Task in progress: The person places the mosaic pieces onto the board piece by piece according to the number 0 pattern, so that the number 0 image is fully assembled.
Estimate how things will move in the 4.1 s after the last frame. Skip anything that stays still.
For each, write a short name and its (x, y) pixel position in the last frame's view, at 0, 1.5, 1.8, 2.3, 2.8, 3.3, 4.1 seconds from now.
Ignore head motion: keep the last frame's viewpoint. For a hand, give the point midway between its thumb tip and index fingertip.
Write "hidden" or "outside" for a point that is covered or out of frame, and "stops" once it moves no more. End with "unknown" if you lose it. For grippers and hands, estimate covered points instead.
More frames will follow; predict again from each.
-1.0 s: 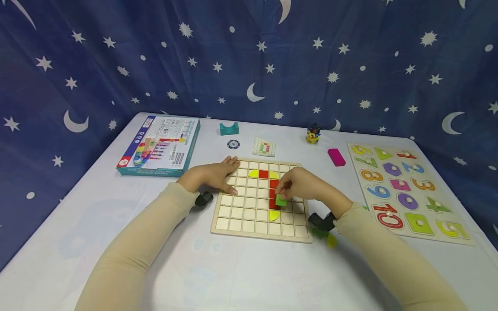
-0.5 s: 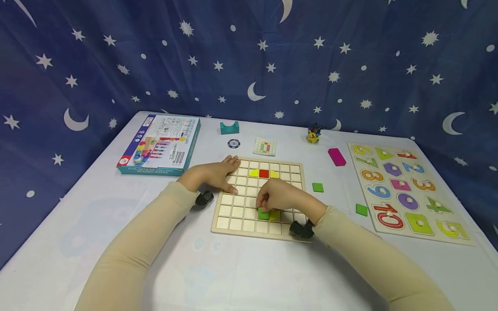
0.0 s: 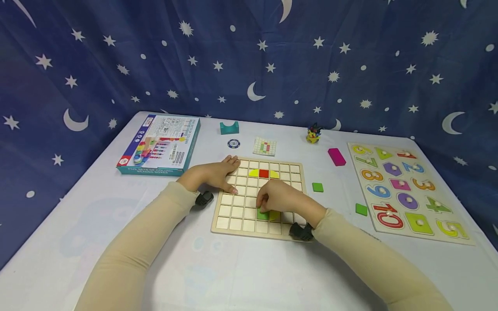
yellow quarter-circle mosaic tile: hidden (332, 238) (331, 236) (332, 235) (325, 214) (288, 196) (250, 209)
right hand: (259, 210) (328, 239) (326, 238) (327, 238) (321, 218) (290, 198) (247, 208)

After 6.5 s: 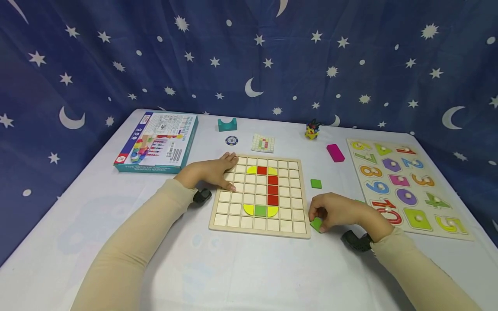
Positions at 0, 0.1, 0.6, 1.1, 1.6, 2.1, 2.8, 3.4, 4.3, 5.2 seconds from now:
green square mosaic tile: (317, 224) (316, 222) (318, 210) (309, 192) (278, 180) (252, 177) stops
right hand: (316, 226) (316, 224) (317, 211) (309, 189) (277, 177) (252, 174) (249, 177) (275, 173) (314, 185) (311, 173)

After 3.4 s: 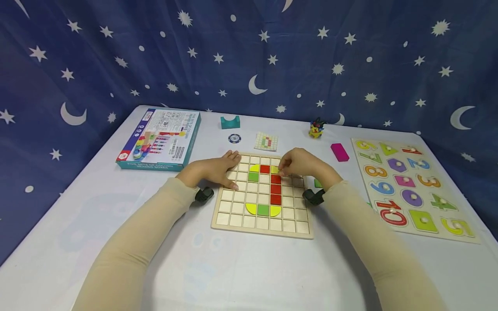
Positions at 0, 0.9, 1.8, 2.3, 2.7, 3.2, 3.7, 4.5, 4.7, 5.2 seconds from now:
green square mosaic tile: (318, 183) (320, 183) (315, 175) (282, 176) (256, 183) (252, 186) stops
right hand: (279, 172) (317, 185) (315, 173) (282, 172) (256, 179) (251, 184) (267, 178) (346, 197) (357, 202) (356, 207)

